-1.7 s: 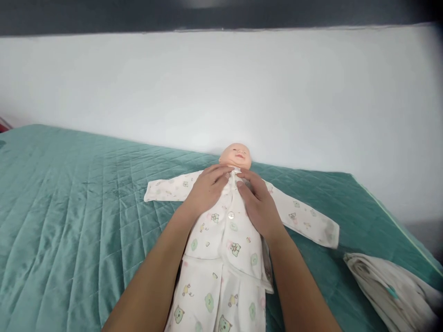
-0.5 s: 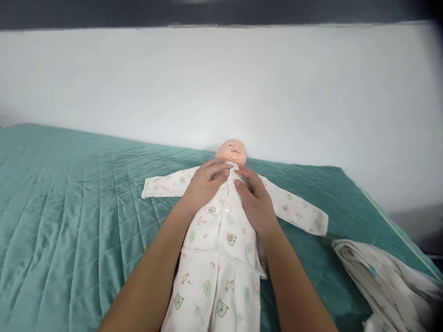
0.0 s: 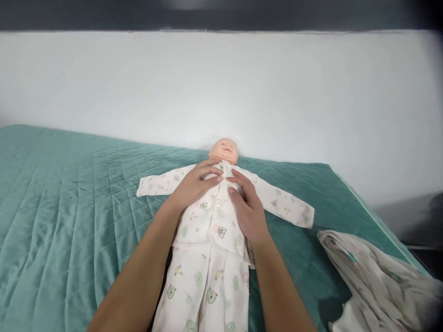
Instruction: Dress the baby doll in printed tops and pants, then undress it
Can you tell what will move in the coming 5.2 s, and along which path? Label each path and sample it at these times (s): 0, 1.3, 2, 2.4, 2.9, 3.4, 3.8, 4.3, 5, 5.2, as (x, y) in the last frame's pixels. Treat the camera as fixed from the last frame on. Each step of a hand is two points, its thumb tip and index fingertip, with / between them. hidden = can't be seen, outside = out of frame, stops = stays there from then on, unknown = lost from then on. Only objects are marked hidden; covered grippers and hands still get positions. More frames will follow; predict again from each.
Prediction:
printed baby top: (217, 207) (219, 209) (214, 209) (215, 210) (215, 210) (206, 210) (211, 199) (213, 194) (219, 193) (217, 193)
left hand: (222, 177)/(225, 177) (227, 182)/(232, 184) (214, 205)/(213, 206) (212, 204)/(212, 206) (217, 205)/(226, 202) (212, 196)/(210, 197) (183, 172)/(181, 174) (160, 176)/(158, 171) (183, 170)/(188, 163) (171, 170)/(176, 165)
right hand: (230, 189)/(227, 179) (237, 188)/(233, 194) (226, 193)/(221, 202) (224, 196)/(220, 202) (221, 200)/(225, 204) (254, 183)/(259, 189) (233, 187)/(239, 176) (276, 188)/(282, 177) (258, 183)/(250, 175) (274, 185)/(265, 183)

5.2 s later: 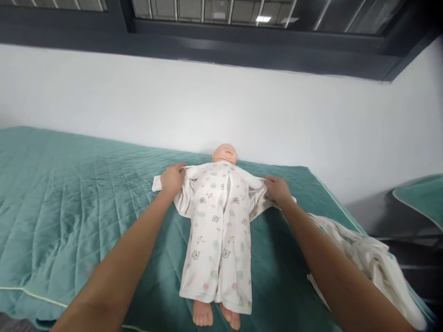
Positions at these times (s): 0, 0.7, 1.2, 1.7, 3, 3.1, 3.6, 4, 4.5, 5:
baby doll: (221, 194) (224, 196) (231, 200) (234, 199) (226, 194) (226, 194) (221, 193) (217, 192) (214, 192) (211, 188)
printed baby top: (221, 189) (189, 198) (192, 196) (192, 197) (254, 201) (255, 202) (255, 207) (254, 205) (252, 202) (250, 198)
left hand: (183, 170)/(187, 166) (184, 172)/(186, 166) (178, 172)/(182, 166) (177, 176)/(176, 163) (186, 176)/(189, 163) (216, 170)/(219, 164) (254, 181)/(252, 173) (256, 183)/(255, 178) (253, 178)/(254, 174) (246, 169)/(248, 166)
right hand: (267, 182)/(260, 181) (189, 174)/(188, 168) (204, 168)/(201, 165) (209, 168)/(205, 162) (265, 185)/(259, 174) (264, 184)/(259, 175) (262, 183)/(258, 180) (267, 184)/(263, 182) (272, 184)/(266, 183) (273, 184)/(270, 179)

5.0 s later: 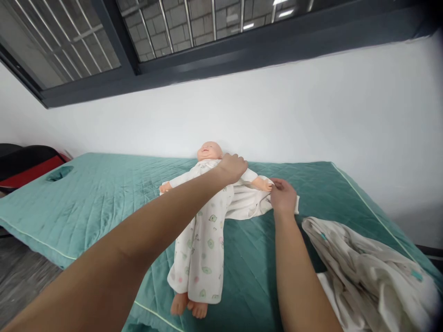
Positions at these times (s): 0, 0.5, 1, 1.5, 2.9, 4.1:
baby doll: (206, 191) (212, 194) (219, 196) stops
printed baby pants: (201, 235) (201, 235) (200, 229) (200, 236) (201, 241) (202, 247)
left hand: (236, 171)/(241, 167) (234, 178)/(237, 172) (204, 174)/(204, 167) (205, 179)/(203, 181) (199, 190)/(198, 182) (185, 205)/(186, 215)
right hand: (271, 184)/(269, 179) (275, 178)/(272, 170) (206, 193)/(214, 173) (206, 197)/(215, 172) (209, 195)/(217, 202) (217, 194)/(222, 199)

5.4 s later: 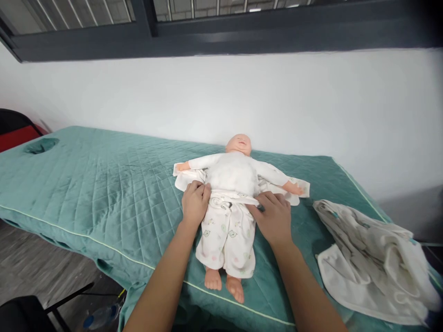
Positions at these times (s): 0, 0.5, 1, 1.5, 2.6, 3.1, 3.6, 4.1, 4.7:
printed baby pants: (228, 231) (228, 231) (228, 229) (229, 219) (228, 225) (227, 230) (227, 227) stops
left hand: (208, 185)/(210, 194) (208, 185)/(209, 195) (209, 186)/(209, 195) (213, 189)/(213, 181) (210, 202)/(209, 204) (209, 201)/(209, 203) stops
right hand: (249, 201)/(254, 205) (248, 205)/(258, 218) (244, 214)/(248, 207) (244, 197)/(250, 194) (247, 201)/(250, 206) (241, 217)/(254, 228) (253, 192)/(255, 177) (251, 172)/(249, 183) (255, 177)/(251, 172)

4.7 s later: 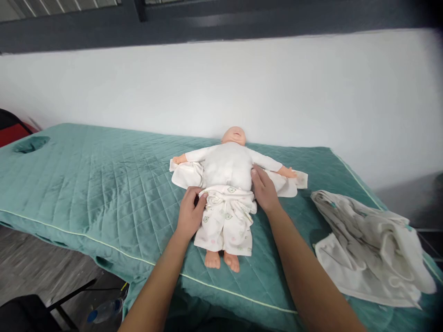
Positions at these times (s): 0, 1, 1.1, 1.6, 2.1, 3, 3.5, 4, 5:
printed baby pants: (226, 219) (228, 230) (228, 231) (227, 233) (226, 232) (226, 259) outside (83, 319) (176, 208)
left hand: (204, 193)/(205, 196) (219, 227)/(212, 214) (216, 225)/(211, 215) (212, 228)/(211, 228) (221, 264)/(209, 235) (208, 282)/(206, 267) unknown
right hand: (252, 169)/(249, 164) (244, 203)/(245, 215) (248, 214)/(249, 227) (247, 231)/(248, 238) (228, 280)/(243, 228) (238, 277)/(238, 248) unknown

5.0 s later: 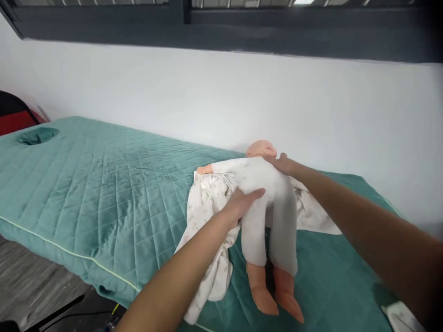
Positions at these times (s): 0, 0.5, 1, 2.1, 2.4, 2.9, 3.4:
baby doll: hidden (175, 155) (153, 155) (147, 169) stops
printed baby top: (305, 210) (305, 210) (305, 210) (318, 240) hidden hidden hidden
printed baby pants: (208, 235) (208, 235) (208, 235) (252, 288) hidden hidden hidden

